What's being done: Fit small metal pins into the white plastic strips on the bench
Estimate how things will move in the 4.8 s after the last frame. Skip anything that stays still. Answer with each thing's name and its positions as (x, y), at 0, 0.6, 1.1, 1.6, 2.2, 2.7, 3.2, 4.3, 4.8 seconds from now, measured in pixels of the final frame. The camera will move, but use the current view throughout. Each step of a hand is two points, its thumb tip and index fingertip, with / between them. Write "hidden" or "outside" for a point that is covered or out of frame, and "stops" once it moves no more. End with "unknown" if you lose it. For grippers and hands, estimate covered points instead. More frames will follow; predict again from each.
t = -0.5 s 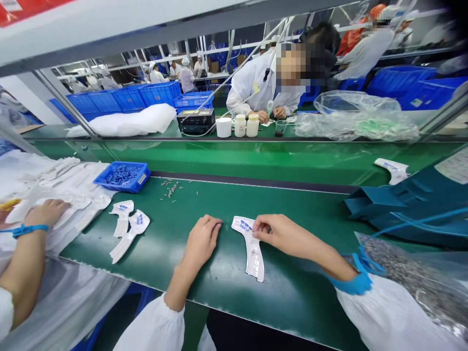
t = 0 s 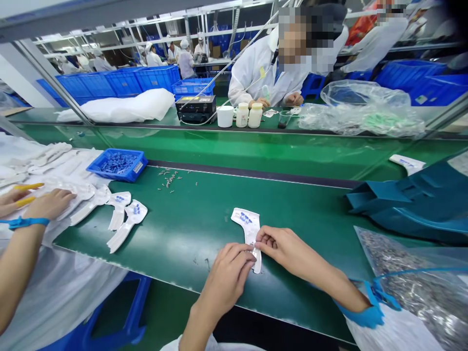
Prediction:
white plastic strip with blue inserts: (250, 234) (248, 235) (246, 233) (245, 231) (243, 231) (241, 227) (257, 157) (282, 187) (282, 187)
white plastic strip with blue inserts: (129, 223) (129, 223) (129, 223) (129, 223) (129, 223) (129, 223) (126, 221) (199, 242) (205, 238)
left hand: (251, 264)/(258, 265) (251, 264)/(258, 263) (248, 262)/(256, 261) (248, 262)/(255, 259) (247, 261)/(255, 258) (245, 260)/(252, 259) (137, 226)/(138, 228) (196, 246)/(202, 248) (206, 244)/(212, 242)
right hand: (255, 243)/(259, 249) (254, 242)/(262, 253) (251, 236)/(255, 233) (248, 244)/(248, 249) (248, 241)/(245, 245) (248, 242)/(245, 244) (264, 166)/(260, 166) (205, 190)/(199, 190) (239, 227)/(239, 232)

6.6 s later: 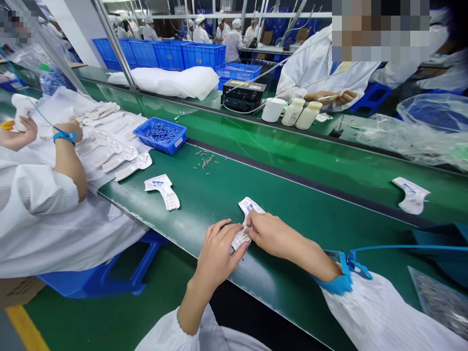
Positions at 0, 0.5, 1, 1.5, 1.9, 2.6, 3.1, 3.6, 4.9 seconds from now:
left hand: (246, 243)/(246, 228) (246, 242)/(246, 230) (246, 244)/(245, 231) (245, 242)/(245, 233) (241, 236)/(243, 234) (253, 251)/(251, 229) (254, 251)/(252, 230) (249, 245)/(244, 229) (242, 240)/(245, 239)
right hand: (251, 229)/(249, 229) (250, 232)/(247, 234) (257, 236)/(250, 243) (250, 234)/(248, 239) (245, 229)/(245, 235) (251, 230)/(251, 237) (253, 229)/(254, 234) (249, 233)/(248, 236) (247, 236)/(248, 243)

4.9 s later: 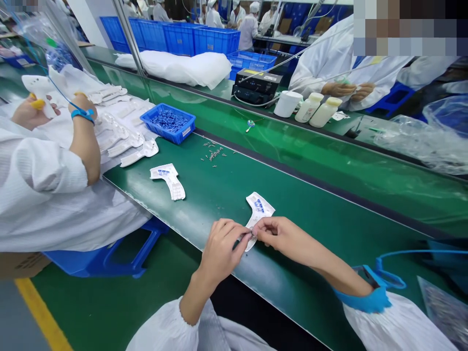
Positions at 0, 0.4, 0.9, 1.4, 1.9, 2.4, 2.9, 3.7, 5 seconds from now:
left hand: (248, 235)/(252, 235) (251, 235)/(251, 231) (257, 242)/(253, 227) (257, 242)/(254, 227) (258, 246)/(258, 229) (255, 242)/(259, 235) stops
right hand: (254, 231)/(253, 239) (255, 226)/(255, 235) (256, 225)/(258, 233) (256, 225)/(260, 225) (298, 235)/(293, 230) (270, 241)/(269, 246) (261, 228)/(263, 238) (259, 225)/(259, 234) (260, 227)/(261, 237)

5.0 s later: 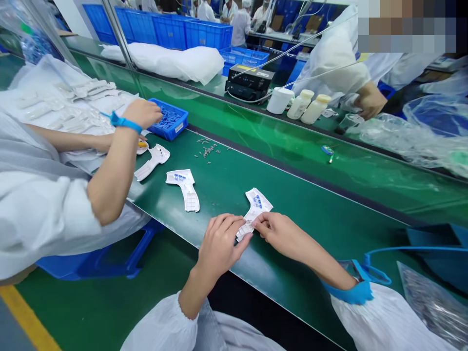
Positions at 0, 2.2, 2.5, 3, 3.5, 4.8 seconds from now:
white plastic strip with blue inserts: (254, 213) outside stops
white plastic strip with blue inserts: (186, 187) (246, 222) (244, 229) stops
left hand: (250, 235)/(249, 223) (245, 240)/(248, 229) (209, 172)/(211, 167) (231, 196)/(230, 192) (252, 245)/(250, 215) (251, 241)/(252, 218)
right hand: (254, 222)/(256, 231) (229, 155)/(226, 158) (249, 178)/(246, 184) (272, 207)/(271, 214) (245, 230)/(247, 237) (246, 231)/(248, 239)

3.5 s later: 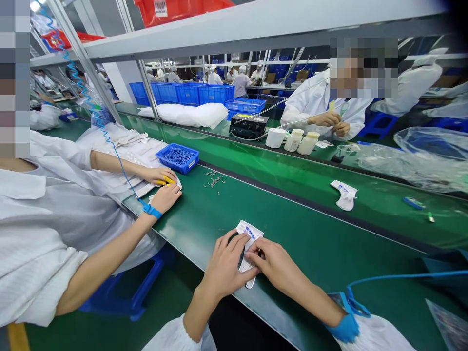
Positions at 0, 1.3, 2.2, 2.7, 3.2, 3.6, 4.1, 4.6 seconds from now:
left hand: (256, 269)/(253, 238) (255, 265)/(254, 241) (250, 269)/(248, 245) (251, 268)/(249, 247) (250, 266)/(248, 246) (222, 193)/(218, 190) (244, 228)/(245, 230) (254, 268)/(252, 252)
right hand: (248, 252)/(251, 260) (249, 253)/(252, 262) (249, 251)/(252, 262) (250, 253)/(253, 261) (250, 252)/(251, 250) (259, 248)/(260, 256) (258, 236)/(255, 242) (254, 253)/(255, 262)

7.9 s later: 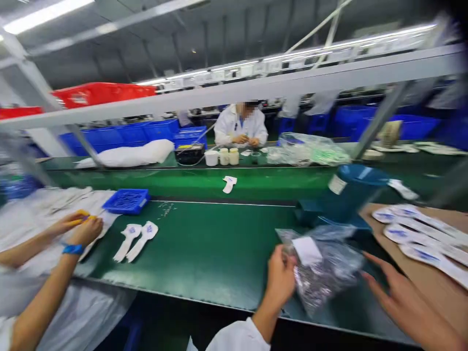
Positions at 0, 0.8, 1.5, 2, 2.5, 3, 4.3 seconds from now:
clear bag of metal pins: (322, 268) (306, 261) (302, 262) (299, 252) (297, 247) (286, 240) (267, 244)
handful of small metal pins: hidden hidden hidden hidden hidden (307, 237) (331, 229)
left hand: (302, 258)/(302, 252) (286, 259)/(274, 243) (275, 247)/(275, 244) (280, 238)/(274, 233) (277, 233)/(272, 227) (264, 230)/(258, 225) (245, 229)/(241, 227)
right hand: (359, 270)/(356, 257) (369, 308)/(359, 309) (304, 276)/(297, 249) (296, 259)/(288, 241) (293, 239)/(292, 237) (299, 232)/(300, 239) (327, 215)/(320, 222)

